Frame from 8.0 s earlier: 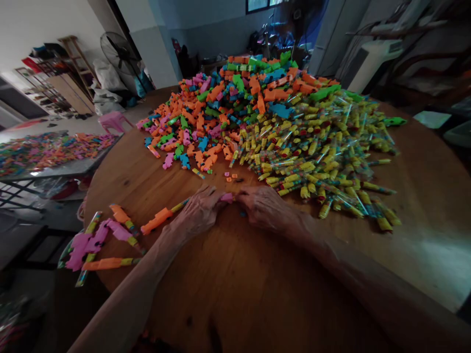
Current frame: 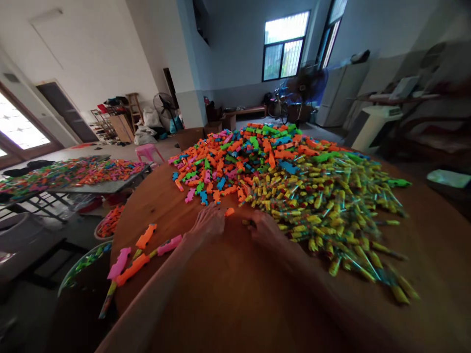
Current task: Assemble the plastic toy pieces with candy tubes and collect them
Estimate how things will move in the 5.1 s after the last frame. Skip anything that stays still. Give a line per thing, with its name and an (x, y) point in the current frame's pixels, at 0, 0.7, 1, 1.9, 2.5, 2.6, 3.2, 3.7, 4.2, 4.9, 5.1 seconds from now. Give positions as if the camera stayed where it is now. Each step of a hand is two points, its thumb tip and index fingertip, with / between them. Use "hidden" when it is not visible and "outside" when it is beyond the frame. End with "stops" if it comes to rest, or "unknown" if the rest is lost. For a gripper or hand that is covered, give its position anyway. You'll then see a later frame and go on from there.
orange toy with candy tube: hidden (230, 221) (231, 222) (227, 225) (230, 224) (229, 225) (204, 225) (180, 233) (162, 247) stops
orange toy with candy tube: hidden hidden hidden hidden hidden hidden hidden hidden (228, 194) (220, 220) (223, 218)
orange toy with candy tube: (132, 269) (132, 269) (132, 269) (132, 269) (132, 269) (132, 269) (132, 269) (117, 285) (110, 295) stops
right hand: (252, 230)/(248, 227) (244, 225)/(240, 224) (244, 225)/(239, 226) (241, 229)/(235, 229) (239, 231)/(236, 232) (240, 232)/(235, 231) (243, 210)/(242, 206) (243, 225)/(240, 216) (239, 221)/(241, 224) (240, 224)/(236, 223) (239, 223)/(233, 220)

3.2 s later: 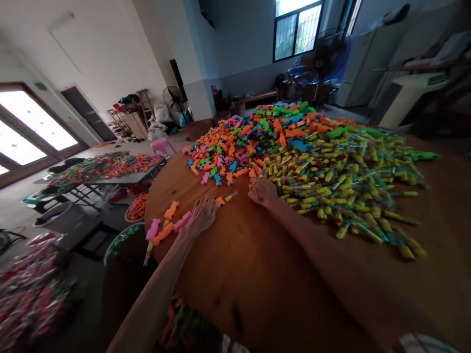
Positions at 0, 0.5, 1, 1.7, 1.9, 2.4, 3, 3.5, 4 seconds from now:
orange toy with candy tube: (219, 202) (198, 208) (183, 219) stops
orange toy with candy tube: hidden hidden (239, 172) (233, 195) (236, 194) (237, 194) (237, 194) (236, 194) (209, 200)
orange toy with candy tube: (163, 233) (154, 243) (149, 249) stops
left hand: (217, 203)/(216, 206) (199, 208)/(199, 207) (233, 181)/(228, 178) (228, 199)/(231, 197) (232, 196)/(232, 199) (232, 195)/(233, 201) (228, 198)/(234, 190) (233, 198)/(235, 189) (208, 202)/(209, 197)
right hand: (254, 186)/(252, 183) (254, 198)/(252, 192) (250, 195)/(252, 199) (251, 197)/(248, 198) (250, 197)/(245, 196) (249, 195)/(244, 196) (247, 199)/(245, 200) (245, 200)/(244, 200) (249, 181)/(247, 177)

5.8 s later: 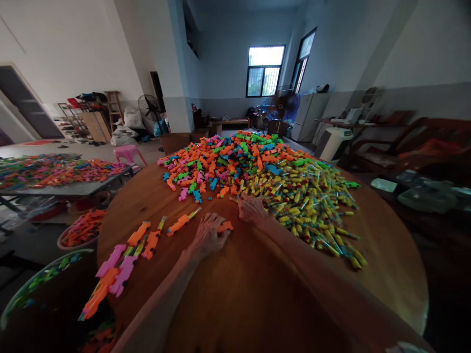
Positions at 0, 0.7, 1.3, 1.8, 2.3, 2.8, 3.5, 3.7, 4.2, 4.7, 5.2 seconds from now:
orange toy with candy tube: (224, 227) (226, 227) (227, 226) (227, 228) (226, 229) (188, 237) (156, 255) stops
orange toy with candy tube: hidden hidden hidden hidden hidden hidden (225, 189) (226, 194) (221, 222) stops
left hand: (227, 230)/(227, 225) (225, 230)/(224, 232) (227, 229)/(230, 228) (217, 231)/(228, 222) (224, 238)/(227, 221) (190, 238)/(194, 234) (226, 194)/(225, 187) (225, 200)/(222, 200) (218, 224)/(221, 219) (221, 223)/(225, 222) (221, 223)/(222, 226)
right hand: (241, 208)/(238, 203) (246, 227)/(240, 225) (242, 230)/(236, 229) (243, 233)/(236, 232) (242, 237)/(235, 233) (246, 215)/(236, 208) (231, 230)/(229, 227) (233, 227)/(232, 225) (239, 222)/(235, 223) stops

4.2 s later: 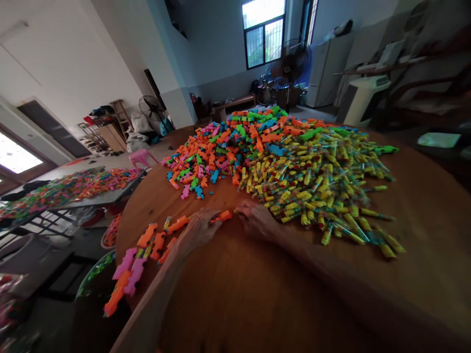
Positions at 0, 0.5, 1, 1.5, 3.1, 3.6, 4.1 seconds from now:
pink toy with candy tube: (135, 276) (135, 276) (135, 276) (135, 276) (135, 276) (135, 276) (125, 279)
orange toy with candy tube: (223, 217) (225, 215) (226, 215) (227, 214) (227, 217) (183, 235) (161, 229)
blue toy with candy tube: hidden hidden hidden hidden (210, 179) (210, 193) (209, 206)
right hand: (241, 215)/(238, 216) (241, 215)/(236, 214) (242, 218)/(236, 216) (242, 220)/(237, 218) (242, 228)/(240, 225) unknown

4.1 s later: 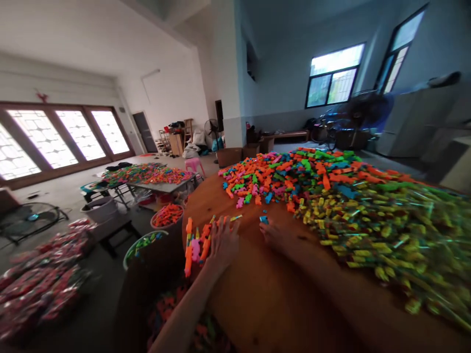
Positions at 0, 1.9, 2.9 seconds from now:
orange toy with candy tube: (224, 223) (194, 238) (194, 238)
blue toy with candy tube: (263, 220) (293, 254) (296, 256)
left hand: (234, 233)/(238, 222) (288, 258)/(292, 257) (295, 256)/(294, 262)
right hand: (264, 235)/(262, 230) (318, 264)/(308, 263) (319, 271)/(310, 267)

